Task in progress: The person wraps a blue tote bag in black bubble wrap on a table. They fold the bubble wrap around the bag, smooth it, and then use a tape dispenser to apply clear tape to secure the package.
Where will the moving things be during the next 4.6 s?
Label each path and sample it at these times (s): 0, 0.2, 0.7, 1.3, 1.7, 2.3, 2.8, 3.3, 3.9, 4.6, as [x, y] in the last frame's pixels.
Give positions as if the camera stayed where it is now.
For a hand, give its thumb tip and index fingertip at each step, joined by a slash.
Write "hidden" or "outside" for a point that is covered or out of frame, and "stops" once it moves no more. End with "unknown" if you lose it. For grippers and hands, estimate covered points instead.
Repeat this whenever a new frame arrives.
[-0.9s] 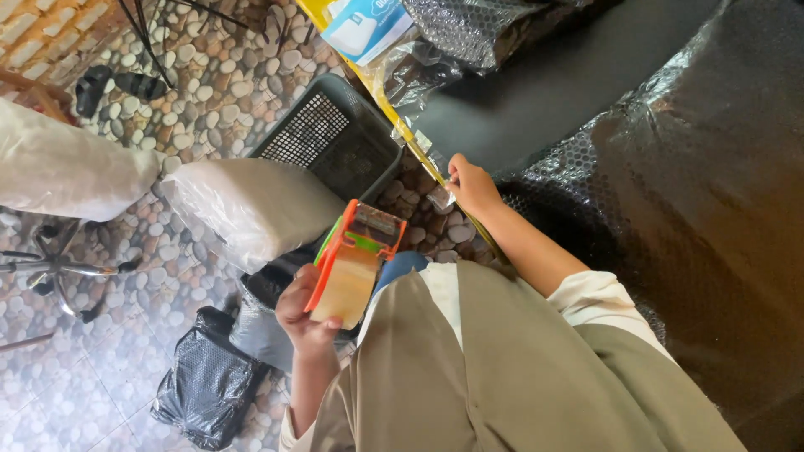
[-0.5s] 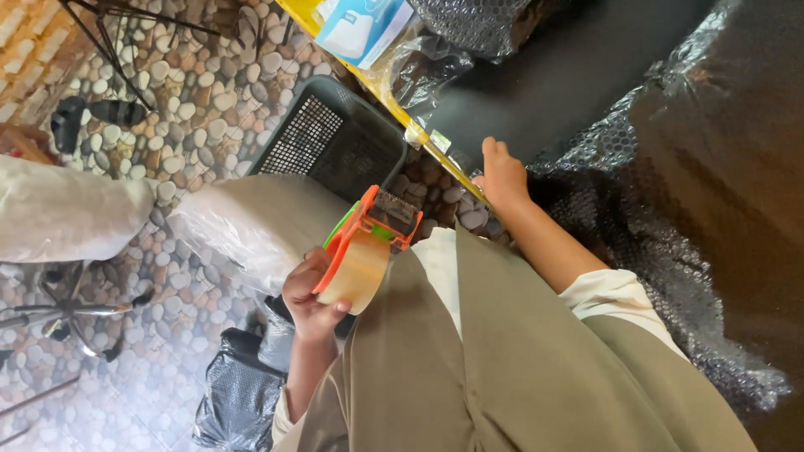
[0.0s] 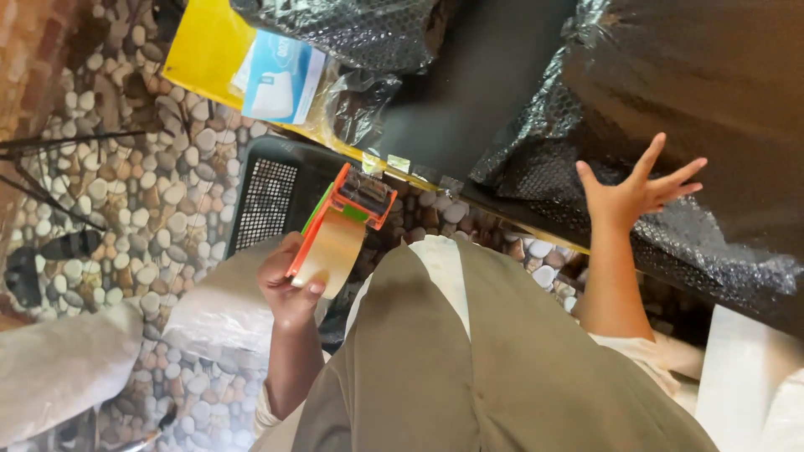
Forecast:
orange tape dispenser with tape roll: [339, 232] [368, 214] [424, 225] [456, 247] [450, 247] [445, 224] [456, 220] [448, 235] [428, 232] [312, 236]
black bubble wrap sheet: [666, 126] [681, 141] [714, 99] [685, 125] stops
clear tape strip: hidden hidden hidden hidden hidden hidden [506, 209] [530, 184] [474, 199] [436, 211]
left hand: [321, 281]/[306, 282] [346, 259]/[325, 262] [406, 263]/[381, 268] [450, 294]/[417, 289] [443, 293]/[410, 286] [448, 262]/[409, 261] [465, 277]/[425, 256] [432, 277]/[402, 268] [402, 266]/[382, 274] [295, 300]/[290, 292]
right hand: [580, 163]/[654, 131] [600, 160]/[665, 130] [664, 126]/[729, 86] [523, 186]/[494, 190] [516, 205]/[497, 203] [526, 214]/[529, 217] [514, 215]/[524, 191] [549, 166]/[553, 133] [459, 194]/[454, 179] [441, 211]/[444, 200]

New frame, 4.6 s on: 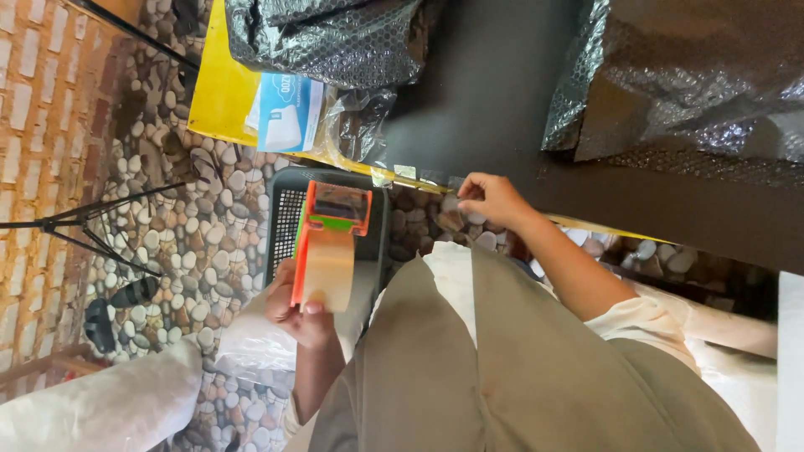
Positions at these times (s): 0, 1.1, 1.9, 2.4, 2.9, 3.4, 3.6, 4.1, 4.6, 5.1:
orange tape dispenser with tape roll: [329, 246] [389, 243] [486, 234] [496, 214] [480, 221] [444, 245] [429, 252] [398, 253] [336, 235] [366, 232]
clear tape strip: [454, 210] [485, 195] hidden hidden hidden hidden hidden [489, 196] stops
clear tape strip: hidden hidden hidden hidden [550, 202] [527, 184] [493, 196] [457, 230] [500, 228] [513, 211]
left hand: [319, 308]/[316, 302] [369, 285]/[356, 290] [476, 272]/[445, 273] [503, 251]/[464, 257] [493, 275]/[453, 264] [429, 280]/[401, 280] [407, 289]/[382, 287] [378, 293]/[361, 295] [326, 289]/[315, 285] [354, 273]/[338, 278]
right hand: [459, 209]/[460, 198] [482, 202]/[488, 170] [550, 189]/[535, 185] [578, 205]/[583, 206] [565, 211]/[568, 200] [545, 162]/[546, 148] [507, 176]/[510, 165] [425, 212]/[428, 220] [501, 219]/[505, 213] [510, 211]/[504, 190]

